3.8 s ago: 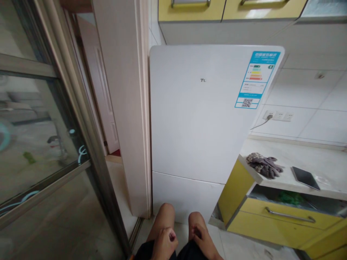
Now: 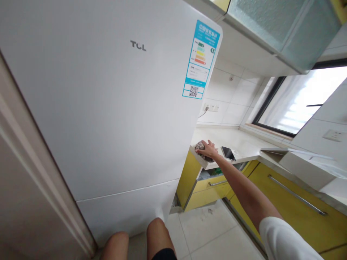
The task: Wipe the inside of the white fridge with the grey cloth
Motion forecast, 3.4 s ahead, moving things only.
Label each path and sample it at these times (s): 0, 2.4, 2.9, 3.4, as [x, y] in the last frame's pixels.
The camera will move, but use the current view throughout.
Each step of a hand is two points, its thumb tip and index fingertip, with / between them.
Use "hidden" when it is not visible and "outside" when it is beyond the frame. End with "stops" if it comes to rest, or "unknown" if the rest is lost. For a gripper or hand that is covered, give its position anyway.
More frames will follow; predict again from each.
grey patterned cloth: [203, 150] [168, 247] [162, 250] outside
right hand: [197, 150]/[202, 141] [176, 253]/[176, 245] [170, 255]/[168, 244] outside/[113, 244]

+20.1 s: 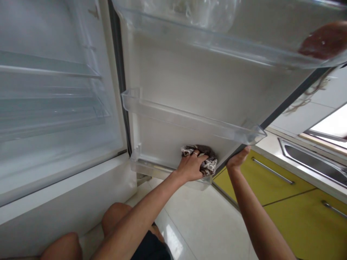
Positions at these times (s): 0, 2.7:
grey patterned cloth: [203, 159] [164, 163]
white upper fridge door: [198, 90] [208, 98]
left hand: [204, 172]/[209, 157] [162, 164]/[167, 160]

